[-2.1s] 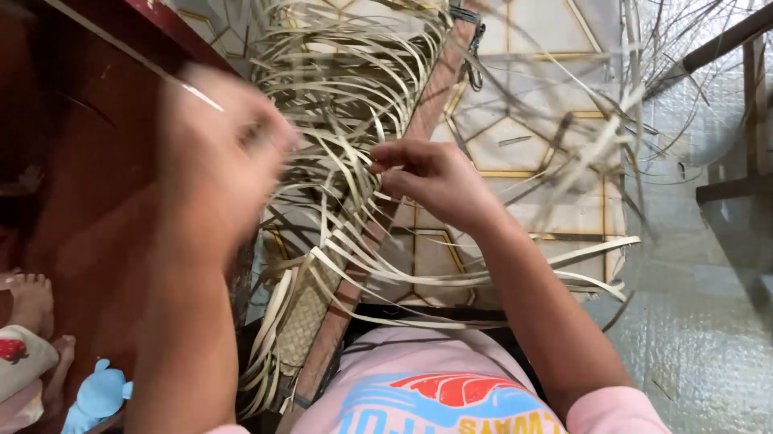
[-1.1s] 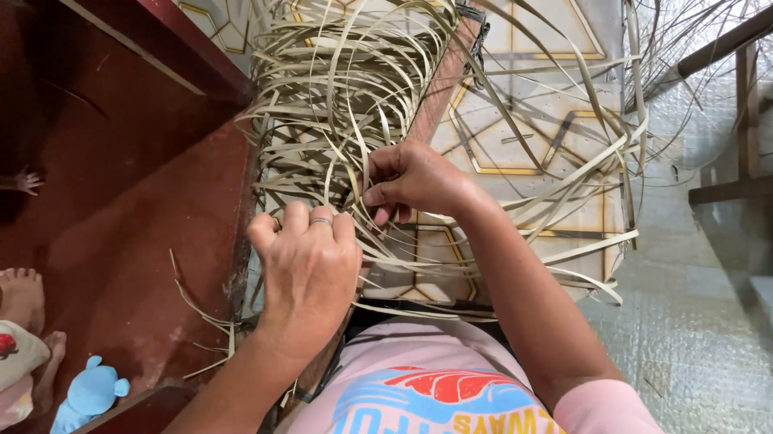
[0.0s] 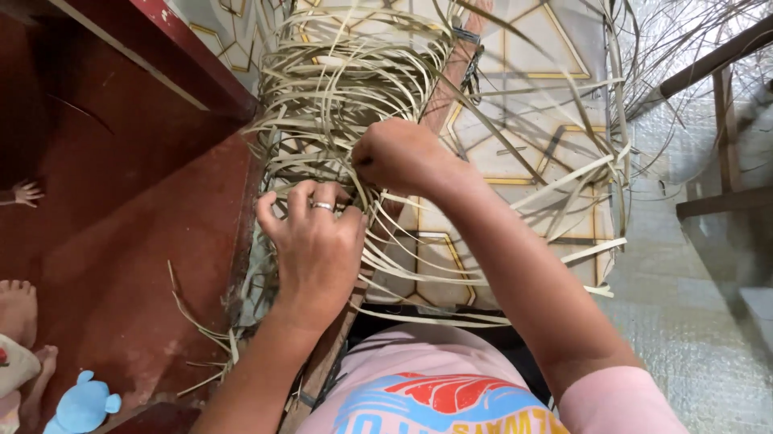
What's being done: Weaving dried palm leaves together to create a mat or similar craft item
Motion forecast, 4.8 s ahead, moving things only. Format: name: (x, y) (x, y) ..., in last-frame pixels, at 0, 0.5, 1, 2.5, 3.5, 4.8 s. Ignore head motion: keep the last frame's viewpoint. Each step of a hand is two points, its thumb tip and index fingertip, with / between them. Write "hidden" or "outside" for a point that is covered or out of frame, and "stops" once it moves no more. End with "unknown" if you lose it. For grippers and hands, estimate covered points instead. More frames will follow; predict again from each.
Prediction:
bunch of dried palm leaf strips: (342, 163) (352, 154) (355, 168) (351, 162) (364, 160) (368, 162)
left hand: (360, 221)/(351, 224) (372, 219)/(384, 190) (298, 328)/(317, 326) (352, 215)/(348, 221) (362, 219)/(355, 225) (361, 225)/(361, 227)
right hand: (363, 171)/(356, 175) (378, 180)/(384, 184) (772, 107)/(725, 101) (395, 173)/(396, 144) (401, 143)/(412, 132) (368, 208)/(376, 203)

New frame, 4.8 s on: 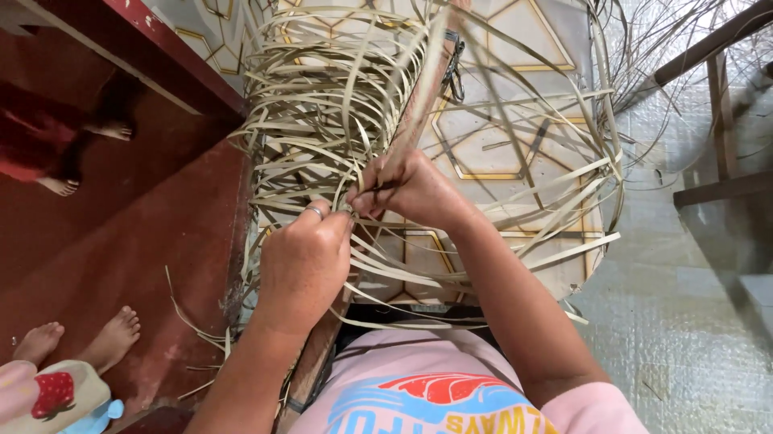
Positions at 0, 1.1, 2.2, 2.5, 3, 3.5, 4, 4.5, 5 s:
bunch of dried palm leaf strips: (348, 163) (344, 160) (353, 157) (354, 155) (349, 156) (357, 148) (357, 149) (355, 146) (363, 150)
left hand: (343, 226)/(344, 228) (325, 210)/(339, 212) (349, 209)/(350, 216) (350, 209)/(353, 198) (356, 210)/(353, 212) (363, 199)/(357, 206) (368, 216)/(358, 201) (358, 198)/(349, 211) (365, 195)/(353, 212)
right hand: (349, 210)/(358, 204) (373, 230)/(377, 217) (378, 196)/(394, 207) (390, 182)/(399, 161) (382, 187)/(385, 183) (392, 207)/(406, 207) (388, 177)/(403, 184) (366, 174)/(367, 167) (379, 231)/(392, 222)

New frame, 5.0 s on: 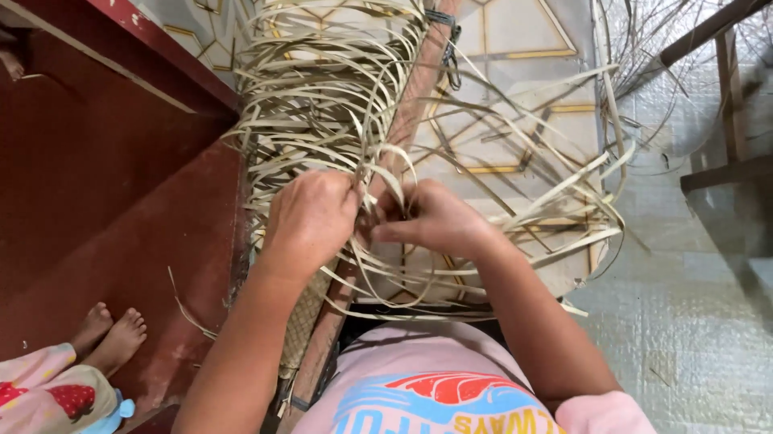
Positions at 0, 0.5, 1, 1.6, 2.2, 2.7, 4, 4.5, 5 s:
bunch of dried palm leaf strips: (353, 151) (355, 149) (357, 145) (355, 138) (349, 137) (351, 141) (361, 152) (336, 141) (324, 148)
left hand: (357, 196)/(346, 214) (354, 191)/(341, 182) (356, 185)/(343, 199) (355, 197)/(351, 199) (362, 196)/(361, 198) (363, 185)/(355, 201) (364, 130)/(356, 135) (305, 156)/(293, 141) (325, 216)/(322, 214)
right hand: (372, 235)/(385, 225) (384, 220)/(395, 223) (386, 214)/(387, 214) (388, 168)/(394, 139) (389, 146)/(388, 133) (493, 214)/(516, 116) (404, 196)/(390, 190) (358, 194)/(344, 158) (340, 202)/(344, 188)

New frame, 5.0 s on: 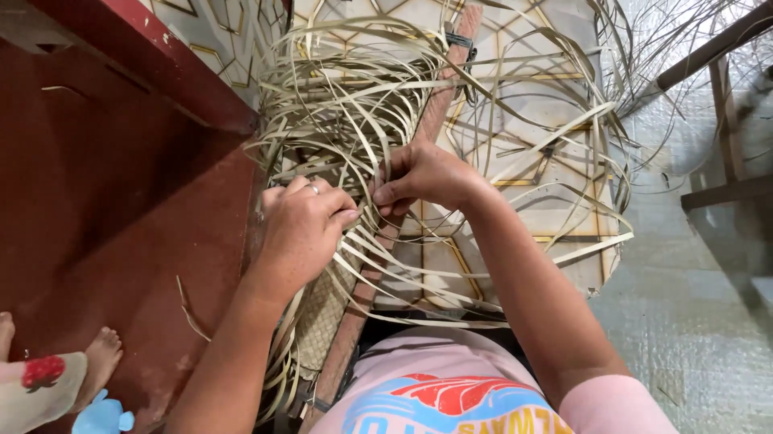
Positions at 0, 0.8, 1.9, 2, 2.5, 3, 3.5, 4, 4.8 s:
bunch of dried palm leaf strips: (353, 154) (358, 137) (375, 131) (356, 136) stops
long dried palm leaf strip: hidden hidden (569, 180) (555, 190) (203, 316) (229, 338) (253, 181) (325, 197) (343, 223)
left hand: (357, 215)/(353, 214) (353, 203)/(360, 192) (405, 227)/(426, 210) (408, 261)/(418, 252) unknown
right hand: (371, 202)/(374, 190) (393, 182)/(385, 184) (754, 158)/(694, 168) outside (411, 229)/(391, 196) (360, 225)/(357, 220) (373, 217)/(369, 220) (383, 223)/(390, 232) (376, 258)/(391, 270)

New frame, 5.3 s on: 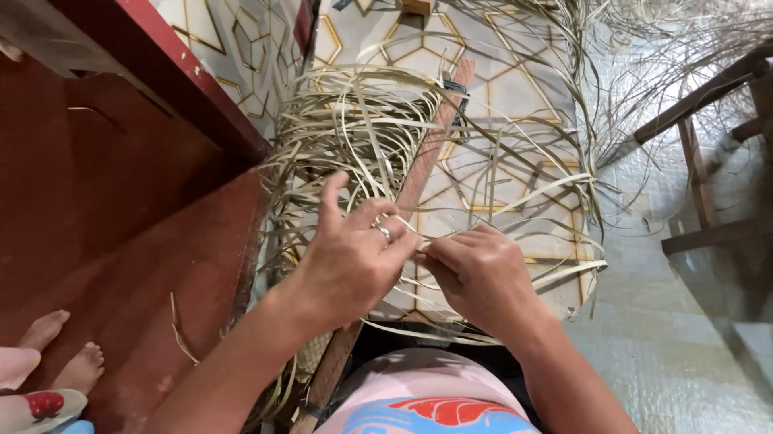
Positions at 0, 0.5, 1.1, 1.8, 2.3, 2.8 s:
long dried palm leaf strip: (411, 235) (401, 220) (420, 221) (478, 295) (397, 213) (491, 315)
left hand: (393, 245)/(412, 234) (300, 168)/(302, 174) (368, 173)/(371, 180) (471, 274)/(464, 286) (245, 97)/(266, 108) (456, 302)/(459, 307)
right hand: (417, 256)/(438, 270) (508, 239)/(500, 235) (481, 271)/(489, 277) (497, 316)/(488, 329) (570, 356)/(564, 369) (519, 332)/(516, 336)

